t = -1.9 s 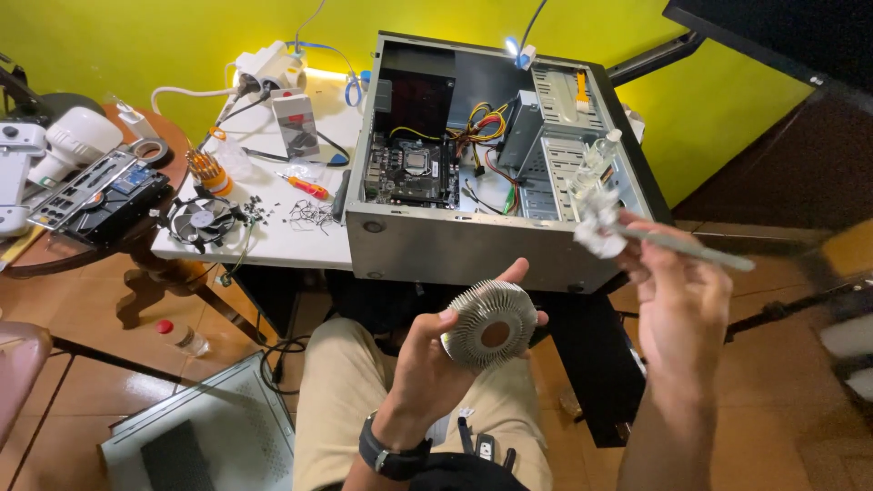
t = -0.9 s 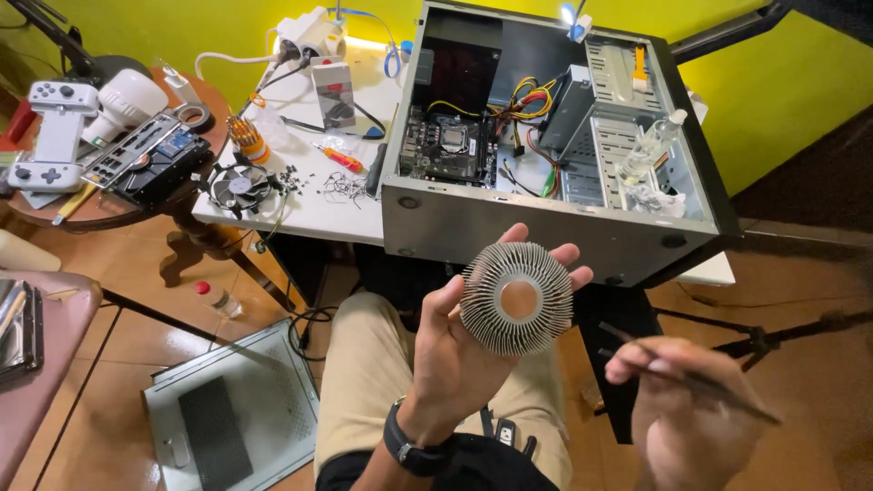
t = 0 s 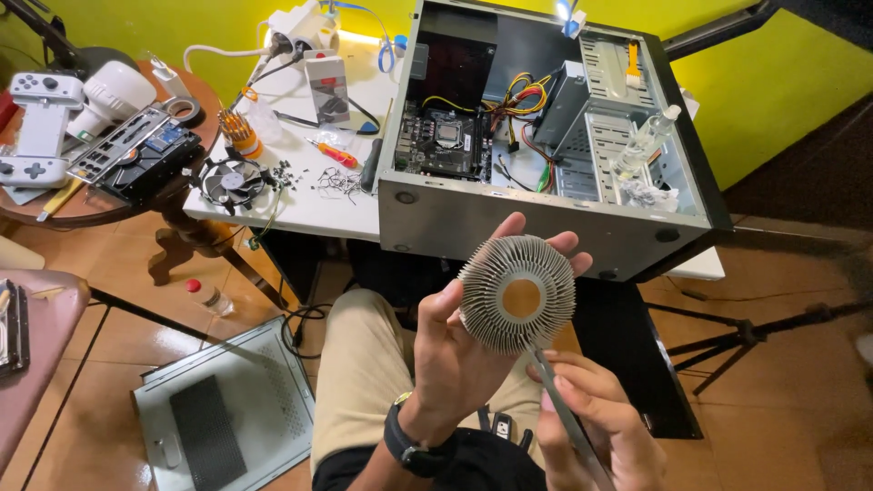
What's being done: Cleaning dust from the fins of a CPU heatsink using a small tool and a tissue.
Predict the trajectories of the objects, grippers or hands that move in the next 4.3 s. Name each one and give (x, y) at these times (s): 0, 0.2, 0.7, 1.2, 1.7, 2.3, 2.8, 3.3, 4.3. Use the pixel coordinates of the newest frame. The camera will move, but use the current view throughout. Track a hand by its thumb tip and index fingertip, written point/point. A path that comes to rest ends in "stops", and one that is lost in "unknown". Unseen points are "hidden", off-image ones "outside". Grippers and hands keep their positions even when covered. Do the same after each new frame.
left hand: (460, 281)/(523, 223) (464, 285)/(525, 224) (467, 286)/(522, 225) (465, 283)/(520, 226) (471, 293)/(522, 225) stops

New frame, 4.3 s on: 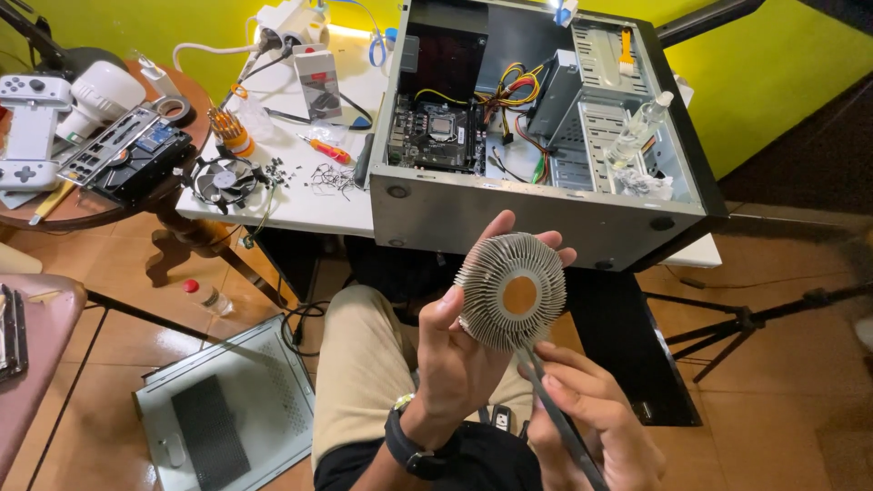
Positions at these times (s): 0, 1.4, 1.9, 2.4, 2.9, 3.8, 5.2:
round finned CPU heatsink: (513, 292) (513, 293) (508, 294) (509, 298) (510, 292) (536, 268) (534, 274)
metal tweezers: (561, 419) (557, 426) (557, 427) (562, 421) (564, 427) (576, 408) (579, 413)
left hand: (461, 288)/(512, 219) (453, 294)/(504, 218) (466, 316)/(494, 223) (483, 335)/(499, 235) (463, 314)/(488, 224) (485, 296)/(514, 227) (492, 317)/(509, 232)
right hand: (533, 396)/(539, 396) (539, 398)/(543, 397) (543, 426)/(533, 400) (559, 382)/(523, 362) (535, 432)/(560, 398) (545, 383)/(555, 385) (549, 391)/(556, 381)

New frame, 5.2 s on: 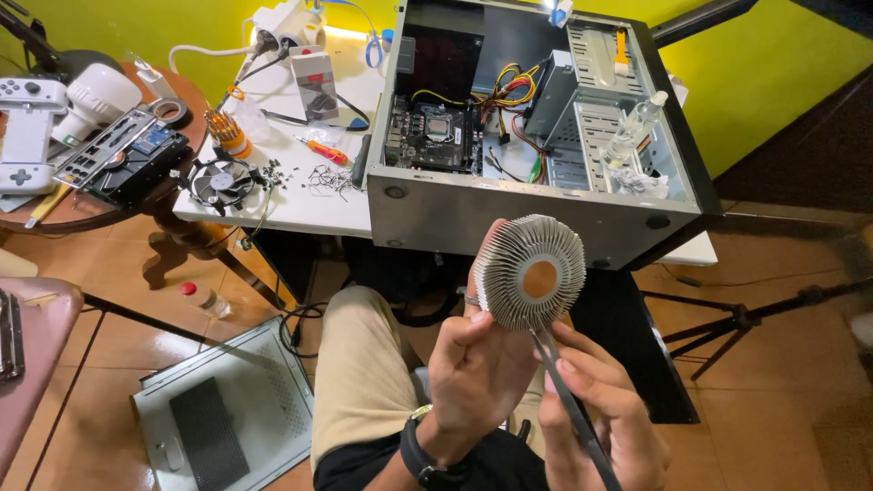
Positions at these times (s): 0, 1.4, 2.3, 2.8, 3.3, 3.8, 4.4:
left hand: (488, 315)/(505, 231) (491, 317)/(502, 234) (496, 323)/(501, 239) (482, 309)/(491, 219) (472, 294)/(504, 235) (484, 304)/(500, 229) (475, 298)/(496, 234)
right hand: (545, 388)/(553, 379) (547, 378)/(555, 377) (550, 370)/(554, 365) (548, 389)/(555, 377) (536, 372)/(546, 369) (532, 365)/(543, 364) (547, 376)/(557, 365)

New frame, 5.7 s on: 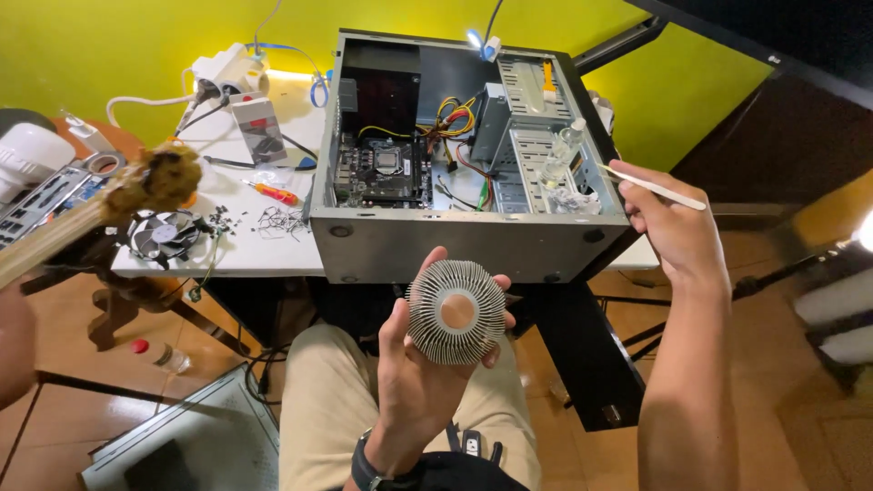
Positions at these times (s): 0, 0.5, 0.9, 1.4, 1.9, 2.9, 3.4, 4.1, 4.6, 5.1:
round finned CPU heatsink: (456, 312) (462, 313) (460, 314) (490, 346) (477, 339) (470, 358) (463, 324) (460, 312) stops
metal tweezers: (655, 187) (623, 184) (659, 185) (588, 273) (576, 285) (572, 296) (632, 191) (610, 394) (529, 429) (524, 430)
crumpled white tissue: (573, 202) (573, 202) (584, 185) (502, 270) (482, 267) (514, 308) (588, 177) (538, 207) stops
left hand: (402, 299)/(446, 251) (409, 297)/(454, 252) (408, 299)/(450, 254) (462, 347)/(511, 283) (454, 338)/(505, 286) (429, 319)/(510, 314) (417, 306)/(471, 267) (408, 314)/(443, 252) (405, 331)/(424, 252) (407, 330)/(426, 256)
right hand: (624, 187)/(614, 163) (597, 202)/(577, 193) (622, 190)/(605, 179) (559, 277)/(531, 265) (544, 285)/(516, 269) (531, 296)/(512, 250) (604, 175)/(619, 149) (575, 406)/(571, 358) (490, 442)/(507, 376) (496, 417)/(510, 409)

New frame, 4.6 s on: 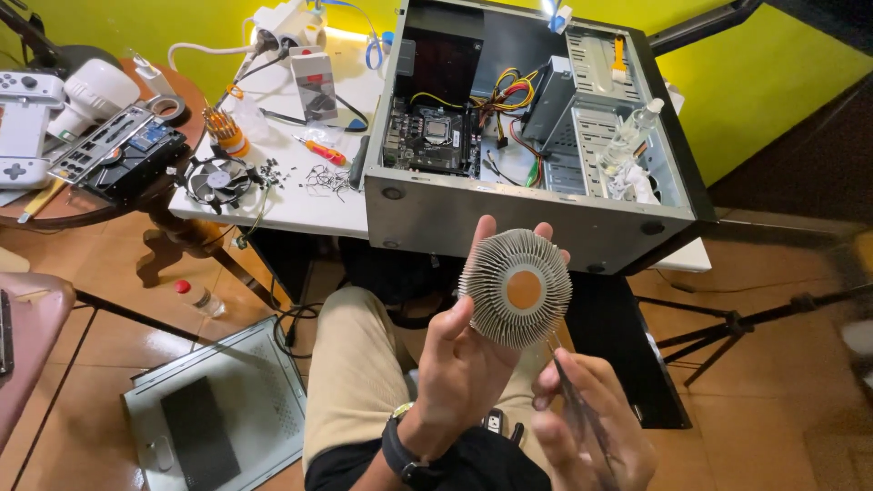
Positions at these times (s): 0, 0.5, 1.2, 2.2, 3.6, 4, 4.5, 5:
round finned CPU heatsink: (518, 288) (522, 289) (527, 289) (519, 287) (508, 282) (499, 266) (512, 268) (509, 258)
metal tweezers: (581, 413) (574, 414) (575, 413) (569, 417) (597, 405) (578, 392) (576, 371) (596, 370)
left hand: (467, 298)/(488, 221) (468, 297)/(490, 225) (472, 299)/(496, 222) (469, 316)/(477, 224) (474, 317)/(483, 224) (437, 263)/(500, 236) (457, 275)/(499, 235) (456, 263)/(492, 215)
right hand: (538, 420)/(561, 358) (546, 397)/(561, 391) (545, 388)/(558, 382) (543, 409)/(561, 395) (564, 403)/(585, 392) (554, 392)/(566, 355) (539, 375)/(562, 352) (556, 365)/(571, 349)

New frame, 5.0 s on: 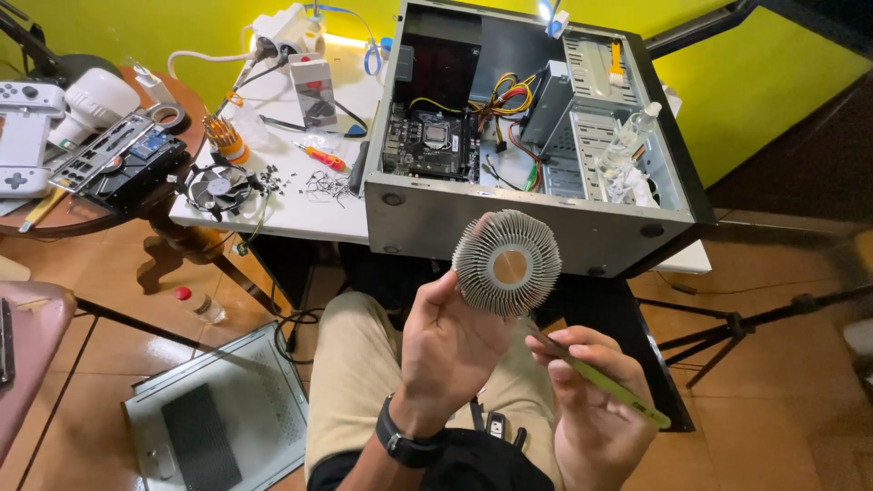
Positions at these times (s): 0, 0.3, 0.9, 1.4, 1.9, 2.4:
metal tweezers: (596, 375) (584, 383) (578, 374) (589, 376) (576, 389) (596, 379)
left hand: (455, 268)/(491, 220) (458, 271)/(496, 225) (465, 275)/(500, 226) (472, 286)/(504, 233) (469, 285)/(499, 231) (464, 284)/(498, 229)
right hand: (556, 369)/(571, 354) (550, 352)/(561, 353) (545, 346)/(556, 330) (561, 339)/(570, 334) (550, 348)/(563, 352) (562, 349)/(579, 362)

